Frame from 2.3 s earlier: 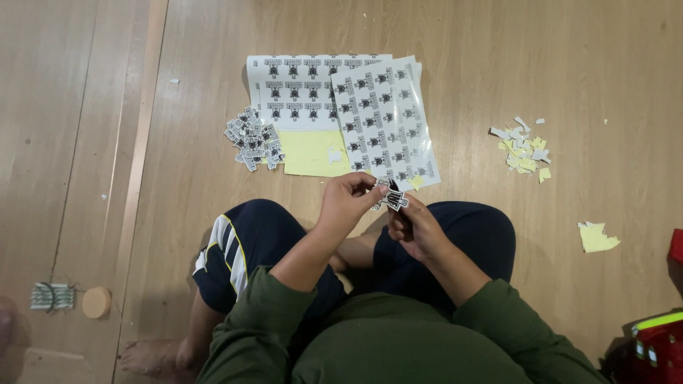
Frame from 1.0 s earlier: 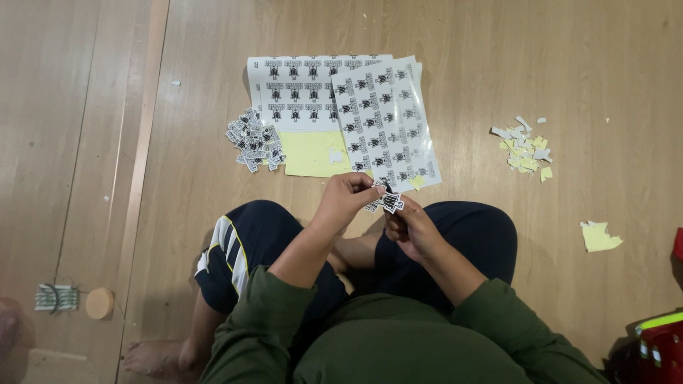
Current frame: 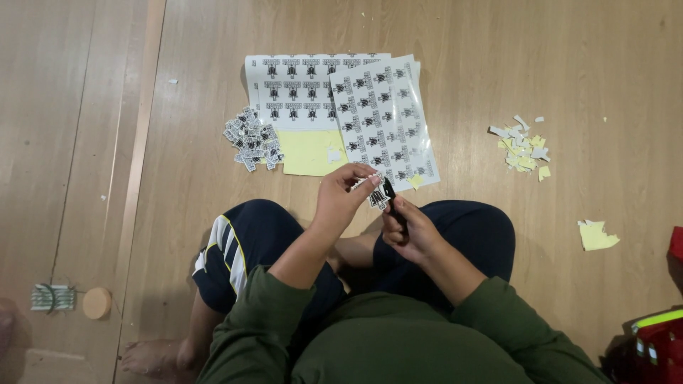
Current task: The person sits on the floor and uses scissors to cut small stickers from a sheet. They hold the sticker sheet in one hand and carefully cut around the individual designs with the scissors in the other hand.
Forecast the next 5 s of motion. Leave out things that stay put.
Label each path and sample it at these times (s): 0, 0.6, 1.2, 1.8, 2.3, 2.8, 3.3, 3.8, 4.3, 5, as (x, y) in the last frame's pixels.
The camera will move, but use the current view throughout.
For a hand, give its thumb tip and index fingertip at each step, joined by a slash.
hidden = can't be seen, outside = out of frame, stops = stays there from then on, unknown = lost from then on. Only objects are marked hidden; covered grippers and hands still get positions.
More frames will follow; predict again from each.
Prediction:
black scissors: (394, 205) (392, 204) (391, 205) (389, 199) (388, 197) (393, 191) stops
black and white sticker: (376, 193) (372, 193) (372, 193) (371, 188) (371, 188) (374, 180) (374, 175) (370, 177) (372, 181) (375, 184)

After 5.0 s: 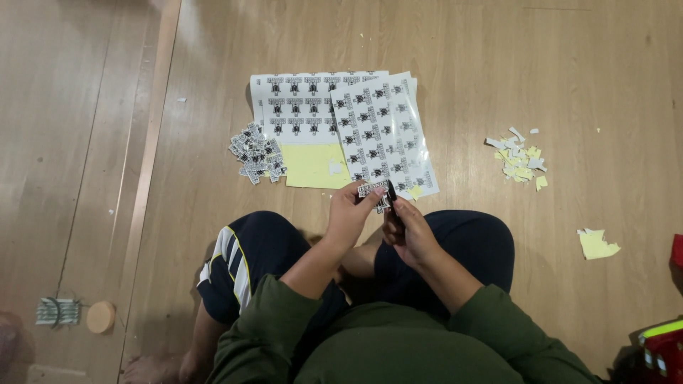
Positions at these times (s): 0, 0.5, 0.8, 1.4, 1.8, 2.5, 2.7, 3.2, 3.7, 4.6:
left hand: (377, 192)/(372, 200) (389, 189)/(382, 197) (389, 190)/(384, 199) (391, 192)/(385, 198) (390, 195)/(384, 202) (391, 193)/(387, 202) (392, 190)/(385, 201) (394, 192)/(391, 201) (395, 193)/(391, 201) (378, 193)/(373, 201)
right hand: (395, 201)/(386, 211) (403, 198)/(399, 228) (403, 198)/(396, 214) (403, 198)/(393, 212) (406, 200)/(394, 215) (403, 201)/(386, 203) (402, 202)/(385, 200) (402, 201)/(386, 198) (403, 199)/(385, 198) (404, 203)/(391, 212)

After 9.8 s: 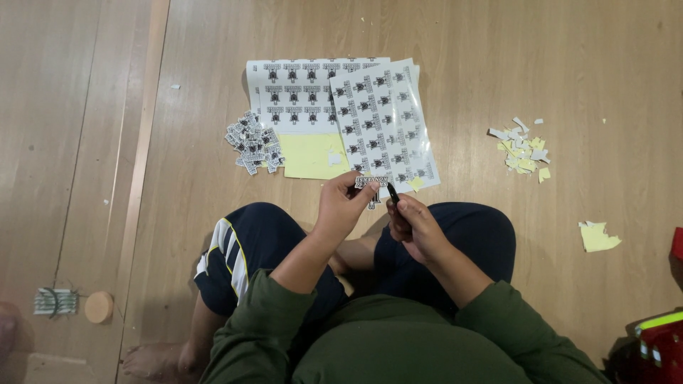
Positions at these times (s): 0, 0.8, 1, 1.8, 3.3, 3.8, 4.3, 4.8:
black and white sticker: (371, 188) (372, 188) (371, 187) (364, 181) (367, 184) (384, 199) (382, 204) (382, 207)

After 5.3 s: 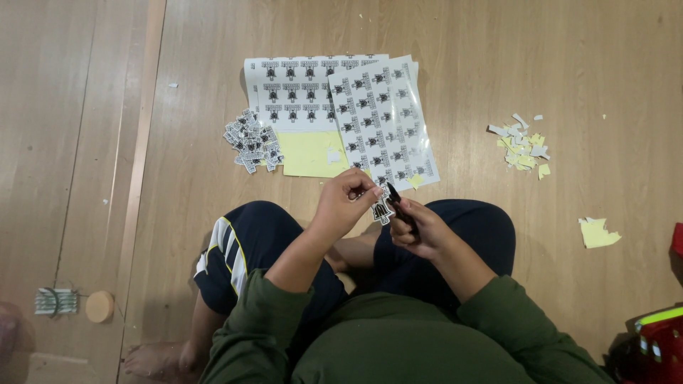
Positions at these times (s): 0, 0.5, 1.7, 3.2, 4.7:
black scissors: (399, 206) (399, 204) (404, 201) (391, 194) (391, 199)
black and white sticker: (381, 206) (381, 203) (394, 207) (374, 190) (370, 194)
left hand: (379, 191)/(376, 195) (379, 189)/(377, 193) (390, 195)/(384, 200) (378, 178)/(374, 180) (383, 179)/(379, 178)

